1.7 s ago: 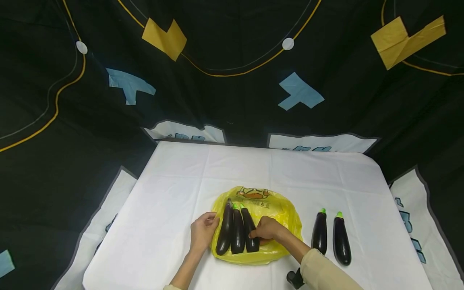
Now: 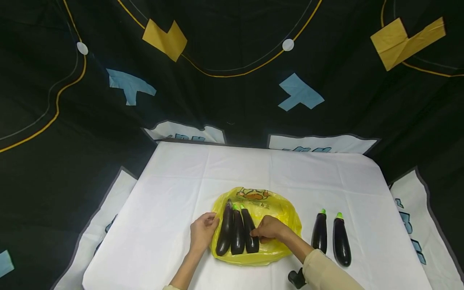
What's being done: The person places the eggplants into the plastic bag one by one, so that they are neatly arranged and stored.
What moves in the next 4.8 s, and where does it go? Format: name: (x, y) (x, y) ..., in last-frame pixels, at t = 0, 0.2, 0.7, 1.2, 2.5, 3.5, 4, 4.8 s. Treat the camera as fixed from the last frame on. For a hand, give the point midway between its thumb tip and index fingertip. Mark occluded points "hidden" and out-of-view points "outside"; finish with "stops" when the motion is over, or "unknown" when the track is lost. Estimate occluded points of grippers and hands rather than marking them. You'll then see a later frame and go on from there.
right hand: (249, 236) (250, 235) (254, 231) (258, 224) (349, 228) (336, 237) stops

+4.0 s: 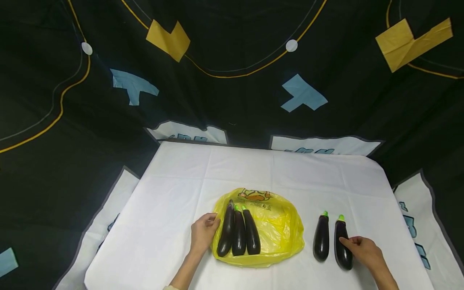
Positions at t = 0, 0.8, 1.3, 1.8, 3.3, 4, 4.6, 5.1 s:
dark purple eggplant: (342, 243) (343, 244) (346, 238) (339, 232) (297, 222) (275, 224) (268, 229) (269, 232)
right hand: (338, 240) (338, 240) (342, 234) (334, 226) (292, 218) (271, 220) (263, 226) (263, 229)

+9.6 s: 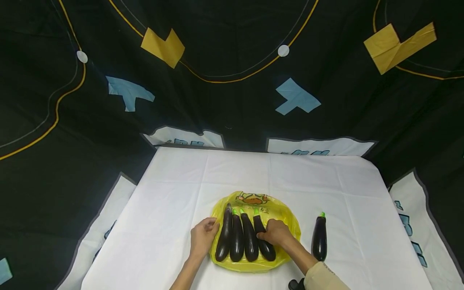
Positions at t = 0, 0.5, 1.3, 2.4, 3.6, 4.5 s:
right hand: (257, 236) (256, 236) (260, 231) (280, 220) (310, 234) (312, 234)

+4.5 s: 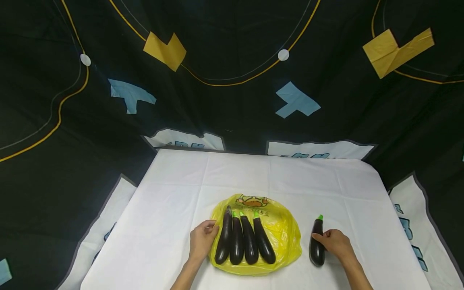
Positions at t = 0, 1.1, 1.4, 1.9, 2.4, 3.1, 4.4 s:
dark purple eggplant: (317, 241) (314, 237) (312, 234) (300, 230) (285, 231) (278, 237) (275, 235)
right hand: (312, 237) (309, 233) (306, 229) (293, 225) (278, 226) (270, 233) (266, 231)

